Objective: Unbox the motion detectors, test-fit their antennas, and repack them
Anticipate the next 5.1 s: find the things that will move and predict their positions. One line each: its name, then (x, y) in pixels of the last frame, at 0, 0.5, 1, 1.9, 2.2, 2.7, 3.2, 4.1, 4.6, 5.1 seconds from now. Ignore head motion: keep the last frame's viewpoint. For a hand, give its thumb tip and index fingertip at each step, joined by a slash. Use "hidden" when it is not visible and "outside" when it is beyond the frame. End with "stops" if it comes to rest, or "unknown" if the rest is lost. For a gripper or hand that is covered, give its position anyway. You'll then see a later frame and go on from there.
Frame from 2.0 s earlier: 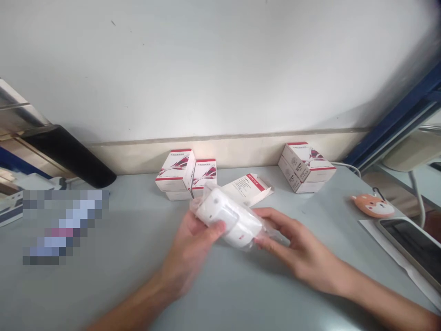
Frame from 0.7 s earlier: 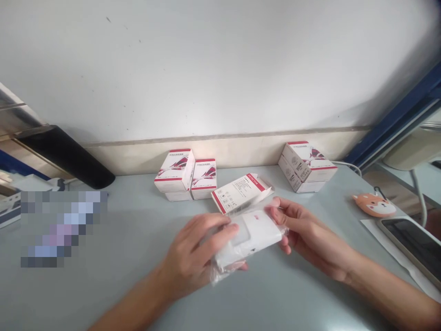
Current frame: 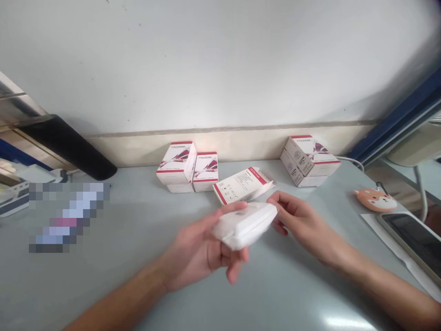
white motion detector in plastic bag: (245, 225) (247, 214) (235, 261) (303, 161) (284, 175) (281, 186) (279, 196) (250, 223) hidden hidden
red and white detector box: (243, 187) (243, 187) (243, 187) (255, 188) (242, 201) (240, 223) (237, 237) (248, 238) (247, 255) (259, 273)
left hand: (223, 215)/(249, 207) (222, 203)/(232, 233) (224, 213)/(240, 231) (268, 199)/(266, 182) (255, 208)/(255, 183) (257, 227)/(266, 208) (253, 235)/(261, 215) (269, 261)/(226, 188) (261, 257)/(246, 224) unknown
right hand: (268, 200)/(274, 220) (278, 200)/(279, 211) (252, 319)/(245, 246) (286, 188)/(320, 148) (276, 200)/(300, 157) (270, 217)/(303, 174) (266, 236)/(311, 197) (275, 237)/(308, 199) (278, 243)/(281, 218) (294, 302)/(288, 297)

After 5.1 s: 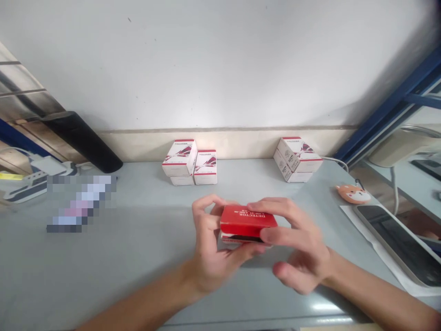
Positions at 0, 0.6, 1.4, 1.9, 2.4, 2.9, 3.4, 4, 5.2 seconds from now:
red and white detector box: (243, 228) (244, 228) (220, 166) (203, 156) stops
red and white detector box: (289, 150) (289, 150) (289, 150) (289, 150) (291, 150) (231, 192) (244, 209) (248, 210) (234, 200)
right hand: (269, 254)/(262, 241) (265, 227)/(257, 220) (221, 182)/(219, 173) (213, 171)/(197, 171) (286, 157)/(293, 143) (256, 189)/(239, 185) (270, 195)/(257, 200) (282, 192)/(259, 201) (266, 201)/(252, 195)

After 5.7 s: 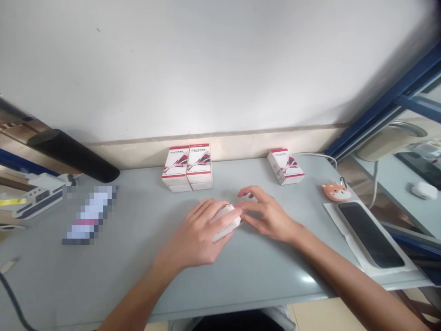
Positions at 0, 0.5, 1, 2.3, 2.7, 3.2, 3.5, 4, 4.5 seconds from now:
red and white detector box: (225, 222) (227, 211) (217, 200) hidden (239, 192) stops
white motion detector with antenna: hidden hidden (260, 182) (232, 197) (228, 206) (228, 211) (232, 217) (245, 227) (246, 224)
clear plastic bag: hidden hidden (263, 179) (237, 190) (259, 151) (239, 166) stops
left hand: (226, 230)/(239, 217) (225, 221)/(228, 199) (207, 210)/(210, 191) (225, 203)/(228, 195) (216, 204)/(226, 194) (217, 202)/(234, 197) (223, 211)/(241, 203) (234, 218)/(251, 209) (237, 218)/(249, 207)
right hand: (242, 216)/(233, 213) (252, 202)/(244, 203) (277, 172)/(275, 175) (260, 177)/(249, 178) (282, 133)/(279, 133) (258, 163)/(254, 158) (243, 184)/(232, 197) (295, 155)/(285, 166) (317, 147)/(309, 158)

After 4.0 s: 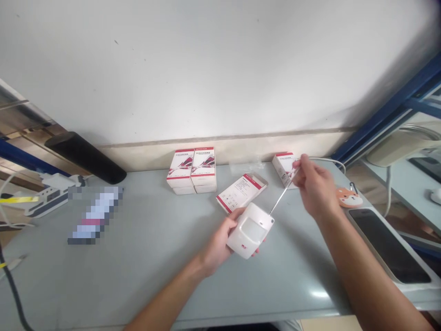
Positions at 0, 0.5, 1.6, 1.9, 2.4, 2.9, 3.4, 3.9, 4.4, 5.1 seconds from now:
white motion detector with antenna: (250, 231) (252, 228) (247, 234) (244, 232) (237, 223) (232, 216) (225, 209) (224, 211) (221, 208) (220, 206)
left hand: (239, 220)/(256, 212) (242, 221)/(254, 210) (239, 226)/(252, 215) (234, 226)/(250, 216) (226, 216)/(242, 203) (222, 210)/(237, 198) (215, 207)/(227, 190) (214, 207)/(229, 192) (211, 205)/(226, 192) (210, 211)/(215, 188)
right hand: (302, 156)/(292, 168) (326, 148)/(318, 160) (330, 147)/(324, 163) (328, 150)/(317, 163) (268, 176)/(264, 188) (257, 190)/(248, 193) (260, 176)/(255, 168) (263, 169)/(259, 164) (268, 168)/(260, 163) (284, 167)/(273, 164)

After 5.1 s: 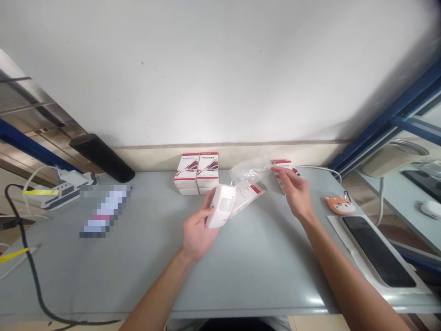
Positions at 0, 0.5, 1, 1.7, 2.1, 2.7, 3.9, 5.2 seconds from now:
white motion detector with antenna: (222, 206) (224, 207) (217, 205) (227, 210) (228, 209) (239, 194) (232, 188) (238, 182)
clear plastic bag: (250, 171) (250, 175) (251, 178) (248, 181) (247, 182) (254, 182) (234, 183) (246, 185)
left hand: (213, 209)/(218, 189) (214, 210)/(226, 192) (207, 204)/(224, 198) (217, 207)/(226, 187) (218, 206)/(226, 186) (225, 208)/(220, 193) (228, 206)/(227, 195) (236, 186)/(247, 183)
right hand: (281, 173)/(272, 170) (281, 174)/(272, 173) (282, 174)/(273, 173) (276, 177)/(267, 175) (251, 191)/(241, 190) (247, 199)/(245, 189) (239, 205)/(237, 197) (251, 199)/(248, 197)

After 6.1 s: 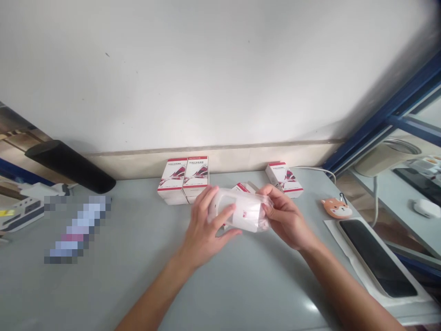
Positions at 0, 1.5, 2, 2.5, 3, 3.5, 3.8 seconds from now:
red and white detector box: (243, 188) (243, 188) (243, 188) (240, 208) (234, 221) (234, 231) (234, 237)
white motion detector with antenna: (238, 211) (221, 205) (225, 218) (265, 182) (256, 184) (236, 198) (237, 204)
clear plastic bag: (242, 211) (223, 205) (225, 215) (266, 180) (257, 178) (237, 193) (237, 199)
left hand: (231, 224)/(233, 209) (210, 203)/(216, 241) (216, 198)/(222, 222) (257, 203)/(250, 195) (246, 221)/(236, 188) unknown
right hand: (263, 203)/(263, 202) (249, 210)/(247, 202) (232, 249)/(222, 215) (264, 185)/(269, 169) (255, 213)/(254, 195) (243, 223)/(240, 207) (249, 221)/(247, 231)

